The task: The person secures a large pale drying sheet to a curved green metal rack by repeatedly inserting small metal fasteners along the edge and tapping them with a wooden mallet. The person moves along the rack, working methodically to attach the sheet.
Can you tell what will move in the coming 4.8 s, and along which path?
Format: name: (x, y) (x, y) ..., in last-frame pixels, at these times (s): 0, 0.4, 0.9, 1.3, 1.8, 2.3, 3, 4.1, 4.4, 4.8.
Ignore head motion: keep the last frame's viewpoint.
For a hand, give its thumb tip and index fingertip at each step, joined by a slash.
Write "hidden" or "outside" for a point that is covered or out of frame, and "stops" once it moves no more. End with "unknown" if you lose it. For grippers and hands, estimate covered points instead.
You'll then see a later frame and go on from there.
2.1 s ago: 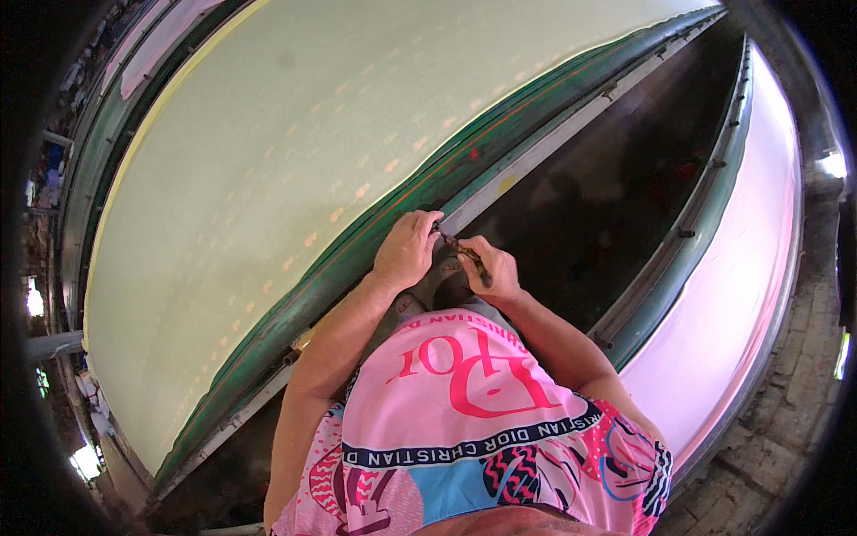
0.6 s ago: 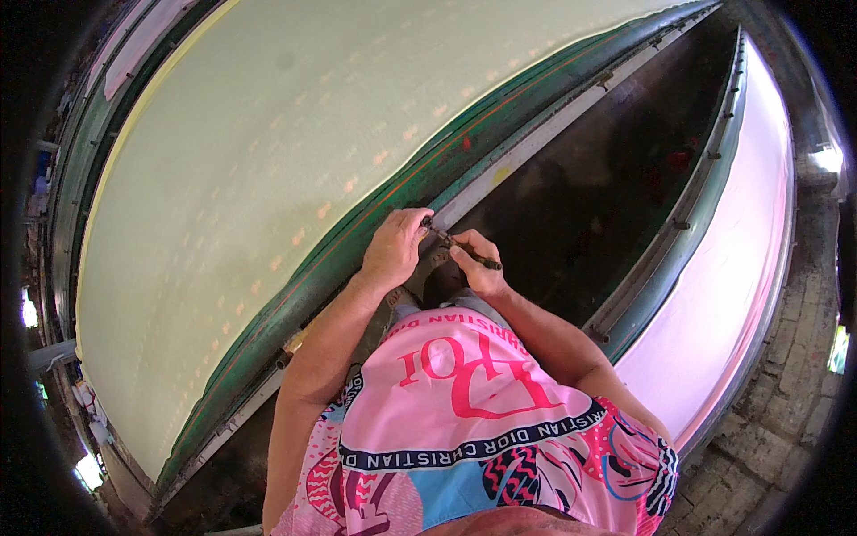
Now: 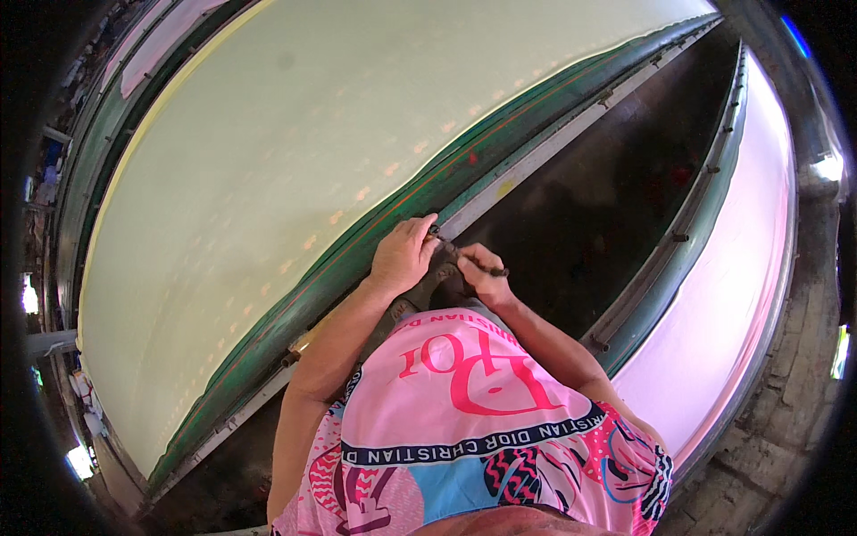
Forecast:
yellow wooden stick: (359, 288) (372, 284) (370, 282) (370, 283) (369, 285) (370, 289) (372, 289) (364, 295) (308, 271) (328, 241)
dark metal pliers: (474, 261) (471, 268) (459, 266) (469, 247) (537, 231) (505, 238) (468, 250) (487, 236) (479, 242) (556, 174)
left hand: (433, 243)/(432, 220) (380, 287)/(374, 276) (380, 287)/(372, 275) (376, 287)/(369, 277) (377, 288)/(368, 280) (377, 292)/(369, 283) (378, 295)/(371, 282) (380, 293)/(380, 271) (320, 271)/(307, 248) (338, 249)/(323, 220)
right hand: (457, 260)/(456, 262) (461, 277)/(451, 268) (438, 270)/(430, 270) (451, 254)/(442, 250) (521, 225)/(518, 228) (496, 231)/(491, 249) (449, 250)/(458, 264) (470, 239)/(475, 250) (462, 246)/(464, 254) (545, 175)/(540, 167)

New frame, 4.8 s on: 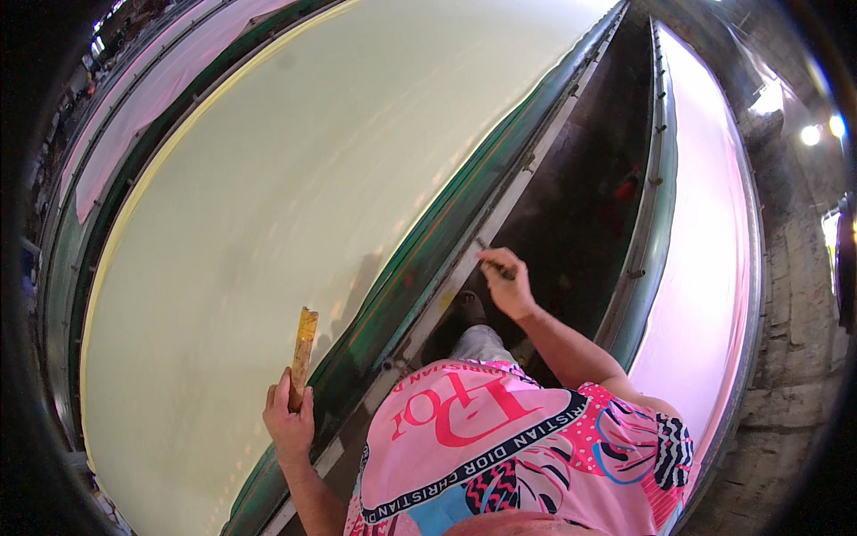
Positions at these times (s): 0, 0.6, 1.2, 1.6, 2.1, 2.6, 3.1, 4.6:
yellow wooden stick: (297, 386) (421, 247) (488, 176) (498, 173) (498, 178) (494, 178) (454, 263) (438, 289)
dark metal pliers: (494, 261) (544, 202) (536, 201) (532, 199) (526, 205) (530, 178) (531, 168) (501, 217)
small metal rail stop: (528, 162) (528, 162) (528, 162) (528, 171) (521, 173) (531, 158) (530, 160) (497, 205)
left hand: (308, 391)/(287, 368) (429, 259)/(418, 229) (493, 184)/(482, 172) (508, 180)/(497, 169) (510, 184)/(497, 174) (510, 184)/(492, 173) (469, 267)/(449, 252) (449, 299)/(432, 280)
right hand: (484, 265)/(477, 259) (536, 204)/(528, 202) (531, 203)/(525, 198) (530, 197)/(522, 193) (532, 213)/(520, 207) (520, 185)/(518, 166) (517, 174)/(517, 164) (493, 226)/(486, 212)

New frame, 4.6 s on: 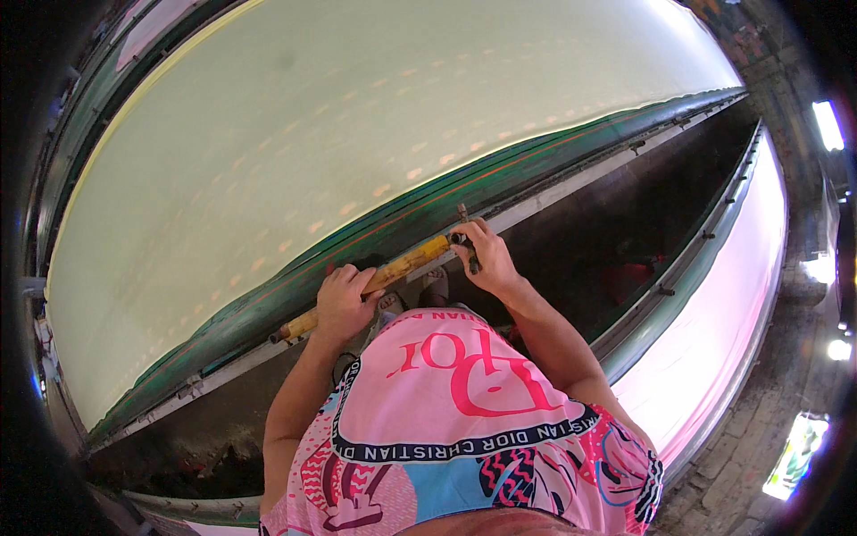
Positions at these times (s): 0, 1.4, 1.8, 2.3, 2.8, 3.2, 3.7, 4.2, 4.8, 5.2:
dark metal pliers: (469, 244) (464, 279) (467, 273) (449, 291) (467, 279) (460, 272) (466, 279) (477, 279) (463, 283) (465, 273)
left hand: (379, 296)/(371, 270) (439, 250)/(449, 232) (438, 246)/(449, 229) (433, 244)/(452, 229) (436, 249)/(452, 230) (436, 248)/(450, 229) (438, 250)/(449, 235) (426, 255)/(426, 236) (415, 270)/(403, 257) (408, 279)/(399, 262)
right hand: (457, 248)/(456, 231) (459, 276)/(461, 268) (462, 268)/(452, 269) (437, 292)/(427, 287) (463, 280)/(465, 259) (460, 273)/(462, 257) (454, 272)/(455, 268) (466, 275)/(466, 265) (448, 289)/(437, 285) (448, 284)/(442, 283)

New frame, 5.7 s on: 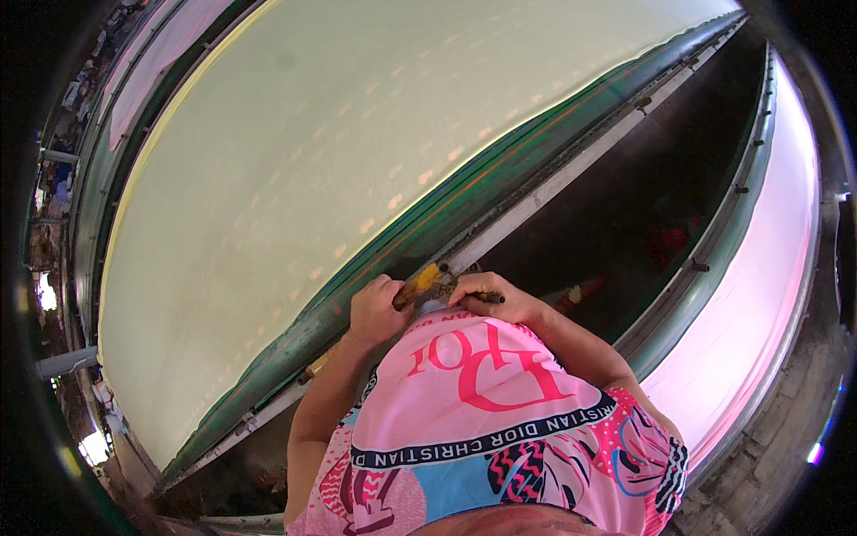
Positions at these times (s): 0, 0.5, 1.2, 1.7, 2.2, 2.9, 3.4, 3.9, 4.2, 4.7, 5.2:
yellow wooden stick: (378, 311) (386, 305) (387, 305) (370, 279) (526, 168) (606, 112) (601, 113) (622, 101) (606, 139) (508, 208) (511, 212)
dark metal pliers: (473, 293) (469, 289) (498, 256) (562, 201) (649, 146) (640, 146) (616, 139) (671, 134) (634, 154) stops
small metal rail stop: (641, 105) (641, 105) (641, 105) (641, 105) (641, 105) (644, 119) (624, 119) hidden hidden hidden hidden
left hand: (413, 305)/(405, 288) (415, 306)/(405, 285) (414, 301)/(408, 284) (394, 275)/(381, 261) (546, 165)/(534, 151) (630, 116)/(621, 104) (620, 119)/(615, 105) (642, 113)/(634, 100) (636, 143)/(619, 129) (567, 186)/(547, 162) (559, 191)/(545, 174)
right hand: (465, 304)/(452, 305) (454, 302)/(443, 300) (478, 262)/(475, 278) (548, 194)/(542, 192) (642, 143)/(636, 137) (632, 141)/(631, 136) (626, 159)/(623, 155) (649, 139)/(656, 117) (621, 154)/(619, 132) (615, 157)/(610, 140) (614, 159)/(609, 142)

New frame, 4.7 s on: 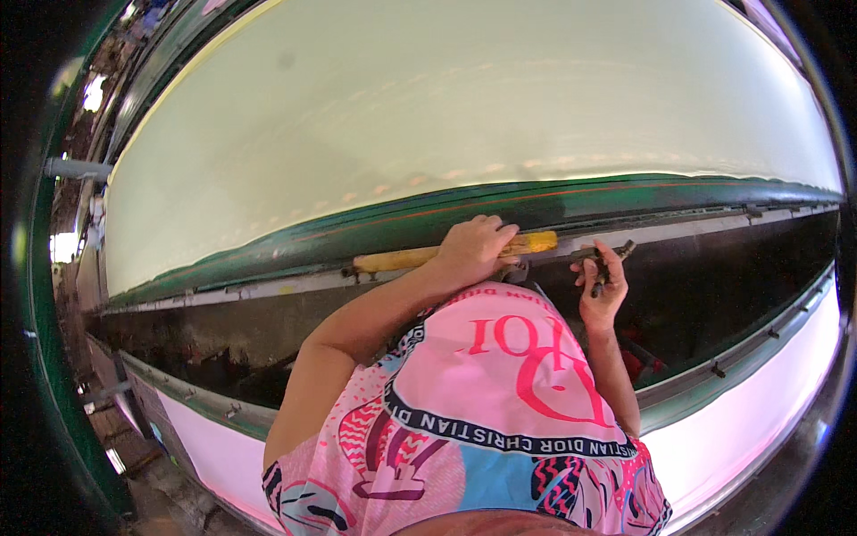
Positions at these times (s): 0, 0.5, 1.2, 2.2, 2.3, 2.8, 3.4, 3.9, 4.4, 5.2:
dark metal pliers: (605, 265) (601, 268) (574, 239) (557, 282) (556, 278) (550, 276) (549, 276) (550, 270) (554, 277) (588, 290)
left hand: (517, 263)/(514, 229) (512, 262)/(508, 240) (500, 256)/(498, 225) (542, 237)/(557, 228) (542, 236)/(554, 229) (543, 236)/(551, 232) (538, 240)/(554, 229) (541, 241)/(559, 232) (537, 254)/(555, 239) (511, 253)/(512, 236)
right hand: (589, 261)/(594, 242) (584, 263)/(586, 245) (560, 242)/(560, 224) (551, 286)/(567, 264) (551, 284)/(563, 265) (549, 272)/(556, 263) (542, 279)/(550, 277) (544, 269)/(557, 262) (552, 267)/(543, 282) (576, 276)/(568, 288)

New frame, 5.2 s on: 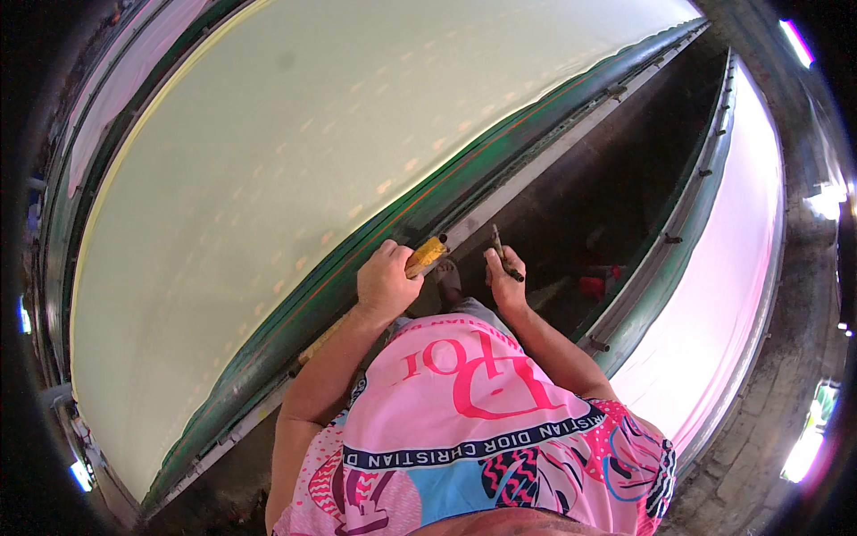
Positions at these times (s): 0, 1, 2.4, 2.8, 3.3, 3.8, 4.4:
yellow wooden stick: (375, 295) (370, 300) (501, 129) (583, 98) stops
dark metal pliers: (505, 257) (512, 223) (616, 134) (616, 127) (603, 129) (614, 129) (589, 129)
small metal rail stop: (616, 91) (616, 91) (616, 91) (616, 91) (614, 104) (620, 102) (599, 107)
left hand: (417, 271)/(408, 257) (409, 283)/(396, 269) (509, 131)/(505, 112) (597, 102)/(592, 91) stops
right hand: (486, 253)/(487, 267) (494, 218)/(493, 225) (608, 129)/(601, 125) (615, 127)/(611, 123) (607, 140)/(601, 133) (608, 132)/(603, 128) (597, 147)/(591, 139)

